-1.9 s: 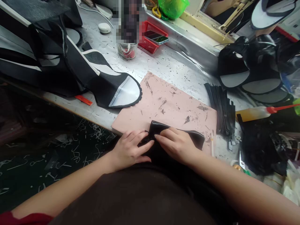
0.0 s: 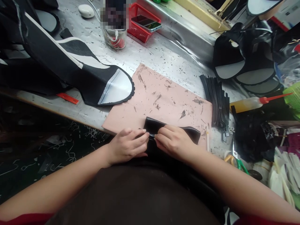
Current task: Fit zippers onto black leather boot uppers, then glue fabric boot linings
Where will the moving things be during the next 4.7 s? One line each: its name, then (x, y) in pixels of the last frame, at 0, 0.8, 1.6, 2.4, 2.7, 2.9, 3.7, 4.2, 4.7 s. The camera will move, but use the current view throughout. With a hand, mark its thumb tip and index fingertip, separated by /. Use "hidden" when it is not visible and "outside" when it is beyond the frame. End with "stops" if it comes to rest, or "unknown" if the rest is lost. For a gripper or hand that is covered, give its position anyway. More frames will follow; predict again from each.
black leather boot upper: (174, 145) (173, 150) (173, 151) (176, 151) (176, 150) (177, 148) (181, 150) (181, 148) (179, 139)
white and yellow marking pen: (208, 141) (208, 141) (208, 141) (208, 141) (208, 141) (208, 141) (207, 141) (288, 166) (188, 147)
left hand: (148, 152)/(145, 144) (145, 145)/(150, 144) (150, 147)/(157, 137) (150, 154)/(157, 143) (149, 152)/(155, 143) (150, 154)/(156, 143) (153, 151)/(166, 151) (156, 153)/(167, 151) (159, 152)/(166, 150)
right hand: (155, 137)/(160, 143) (166, 129)/(162, 127) (164, 134)/(168, 128) (191, 141)/(196, 143) (192, 137)/(197, 144) (192, 134)/(197, 141) (205, 140)/(208, 138) (250, 154)/(258, 161) (179, 141)/(175, 145)

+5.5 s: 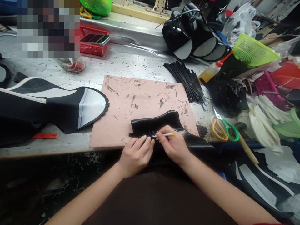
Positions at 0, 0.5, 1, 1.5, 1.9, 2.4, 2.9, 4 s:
black leather boot upper: (162, 128) (162, 127) (162, 127) (162, 127) (162, 128) (163, 135) (166, 146) hidden
white and yellow marking pen: (169, 134) (172, 132) (172, 132) (173, 132) (179, 134) (182, 127) (184, 122) (184, 122)
left hand: (152, 146)/(156, 142) (151, 147)/(155, 142) (152, 146)/(155, 142) (151, 146)/(156, 142) (153, 149)/(155, 142) (136, 137)/(132, 131) (144, 155)/(145, 146) unknown
right hand: (158, 133)/(158, 138) (162, 131)/(162, 136) (161, 130)/(161, 136) (163, 130)/(162, 136) (172, 132)/(170, 139) (182, 117)/(181, 115) (186, 145)/(179, 136) (201, 94)/(200, 95)

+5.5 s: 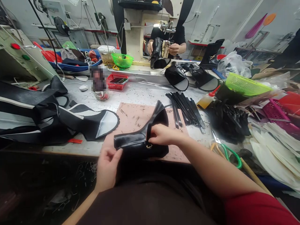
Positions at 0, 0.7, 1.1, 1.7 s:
black leather boot upper: (143, 139) (147, 137) (148, 137) (148, 133)
black leather strap: (153, 121) (146, 120) (141, 124) (147, 136)
left hand: (122, 150)/(118, 152) (145, 147)/(142, 151) (146, 147)/(144, 150) (144, 140)/(143, 143)
right hand: (152, 141)/(148, 141) (149, 141)/(148, 144) (145, 140)/(148, 139) (155, 162)/(153, 165)

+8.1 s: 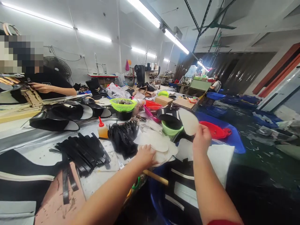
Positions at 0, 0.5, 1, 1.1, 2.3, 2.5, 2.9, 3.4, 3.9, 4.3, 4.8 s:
white half-round toe piece: (188, 122) (145, 162) (140, 166) (150, 164) (162, 190) (162, 190) (149, 200) outside hidden outside outside
black fabric boot lining with white strips: (21, 187) (21, 187) (21, 187) (21, 187) (21, 187) (21, 187) (21, 187) (21, 187) (21, 187) (21, 187) outside
left hand: (160, 164)/(159, 153) (146, 167)/(146, 166) (137, 165)/(136, 169) (143, 160)/(142, 159) (165, 173)/(160, 176) (164, 181)/(162, 183) (150, 200)/(148, 204) outside unknown
right hand: (195, 129)/(192, 129) (148, 174)/(149, 167) (204, 158)/(204, 161) (209, 160)/(211, 163) (165, 179)/(163, 178) (163, 182)/(162, 179) (154, 192)/(153, 195) (164, 142)/(165, 145) unknown

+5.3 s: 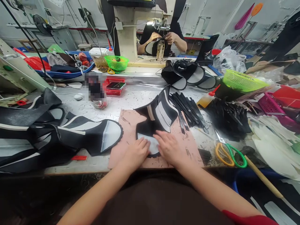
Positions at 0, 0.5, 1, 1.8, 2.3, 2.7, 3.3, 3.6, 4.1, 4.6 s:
white half-round toe piece: (150, 145) (152, 145) (153, 145) (151, 152) (117, 169) (136, 137) stops
black fabric boot lining with white strips: (157, 117) (159, 117) (159, 119) (158, 124) (146, 146) (154, 138) (149, 137) (148, 137) (150, 137) (151, 131)
glue bottle with red nozzle: (205, 101) (205, 101) (205, 101) (205, 101) (205, 101) (205, 101) (203, 98) (215, 80) (216, 119) (204, 120)
left hand: (147, 148)/(150, 142) (148, 146)/(150, 139) (157, 158)/(153, 141) (154, 174)/(153, 149) (101, 174)/(119, 167) (171, 145)/(171, 136) (169, 153)/(167, 140) (171, 151)/(168, 137) (170, 148)/(169, 137) (168, 148)/(173, 135)
right hand: (158, 145)/(152, 137) (158, 162)/(152, 151) (168, 146)/(161, 144) (182, 139)/(175, 136) (175, 141)/(165, 135) (175, 152)/(169, 147) (200, 96)/(197, 98) (213, 83)/(223, 74) (219, 124)/(216, 119) (206, 122)/(204, 120)

